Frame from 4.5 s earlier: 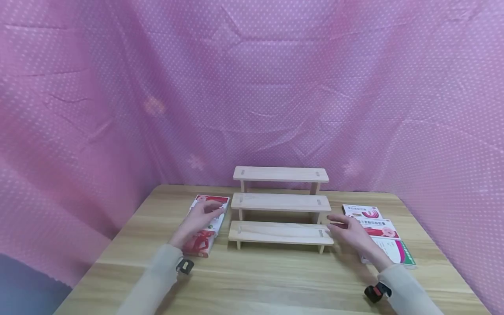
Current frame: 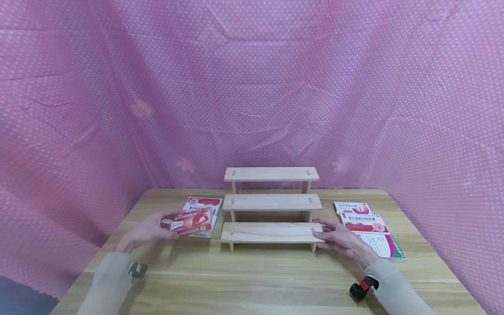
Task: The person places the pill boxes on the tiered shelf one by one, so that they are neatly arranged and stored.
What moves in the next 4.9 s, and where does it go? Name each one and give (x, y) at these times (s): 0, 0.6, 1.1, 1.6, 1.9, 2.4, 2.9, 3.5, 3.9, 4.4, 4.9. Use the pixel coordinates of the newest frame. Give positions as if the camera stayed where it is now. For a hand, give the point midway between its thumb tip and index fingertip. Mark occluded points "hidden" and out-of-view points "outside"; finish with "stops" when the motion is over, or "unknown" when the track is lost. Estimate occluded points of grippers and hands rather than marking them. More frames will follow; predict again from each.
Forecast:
red pill box: (191, 222) (199, 209) (207, 198) (218, 186) (228, 180) (244, 173) (259, 170) (274, 169) (283, 169) (291, 167) (292, 167)
left hand: (177, 224) (185, 211) (192, 202) (202, 190) (212, 183) (228, 177) (243, 174) (259, 172) (268, 171) (274, 169) (276, 166)

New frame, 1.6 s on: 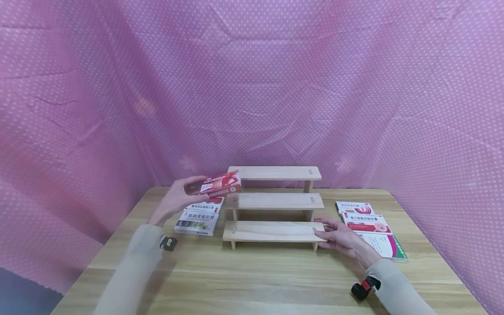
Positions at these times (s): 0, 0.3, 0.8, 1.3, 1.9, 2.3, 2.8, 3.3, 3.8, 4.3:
red pill box: (220, 185) (230, 178) (247, 171) (262, 169) (277, 168) (286, 168) (293, 166) (295, 166) stops
left hand: (205, 188) (214, 182) (231, 176) (246, 172) (261, 170) (270, 169) (277, 168) stops

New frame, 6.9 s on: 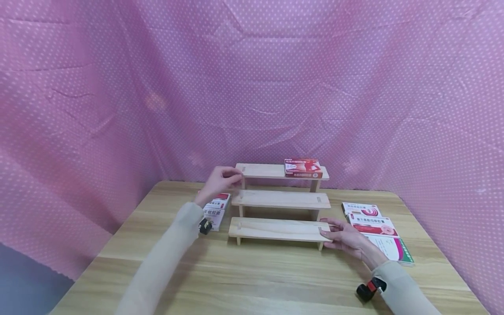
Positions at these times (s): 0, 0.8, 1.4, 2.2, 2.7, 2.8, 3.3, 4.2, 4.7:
white pill box with green pictures: (211, 218) (211, 218) (211, 218) (202, 213) (202, 216) (202, 217) (202, 217) (206, 183) (214, 170)
left hand: (239, 177) (220, 189) (201, 207) (194, 213) (192, 218) (191, 220) (189, 220) (191, 190) (199, 179)

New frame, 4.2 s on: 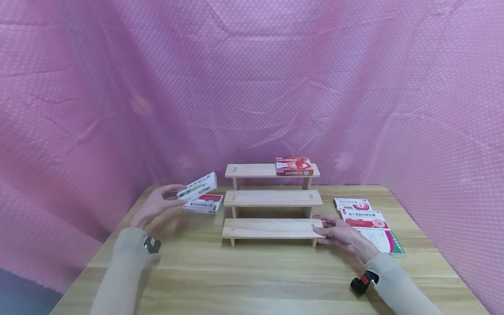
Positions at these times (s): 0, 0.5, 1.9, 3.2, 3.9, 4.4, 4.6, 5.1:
white pill box with green pictures: (197, 188) (204, 174) (240, 166) (255, 168) stops
left hand: (182, 195) (190, 183) (224, 173) (239, 169) (239, 168) (229, 171) (225, 171) (213, 182)

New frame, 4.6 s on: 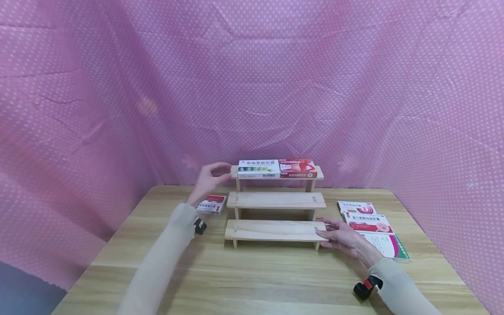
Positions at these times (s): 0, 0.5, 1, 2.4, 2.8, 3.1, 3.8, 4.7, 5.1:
white pill box with red stripe: (209, 204) (209, 204) (209, 204) (207, 206) (206, 207) (206, 207) (200, 199) (208, 198) (220, 197)
left hand: (227, 171) (216, 181) (206, 194) (198, 207) (195, 210) (194, 211) (187, 207) (193, 205) (205, 203)

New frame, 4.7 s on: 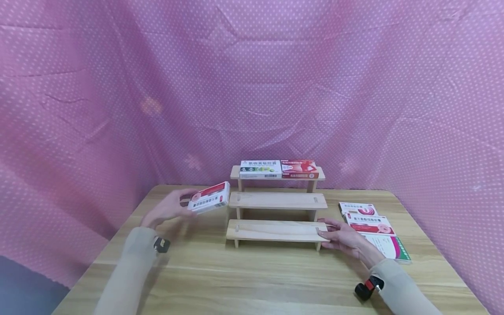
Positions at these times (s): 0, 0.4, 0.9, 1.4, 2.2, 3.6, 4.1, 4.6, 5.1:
white pill box with red stripe: (209, 198) (222, 197) (242, 198) (255, 199) stops
left hand: (195, 204) (207, 202) (225, 200) (236, 200) (237, 196) (233, 196) (226, 206) (229, 223) (229, 228)

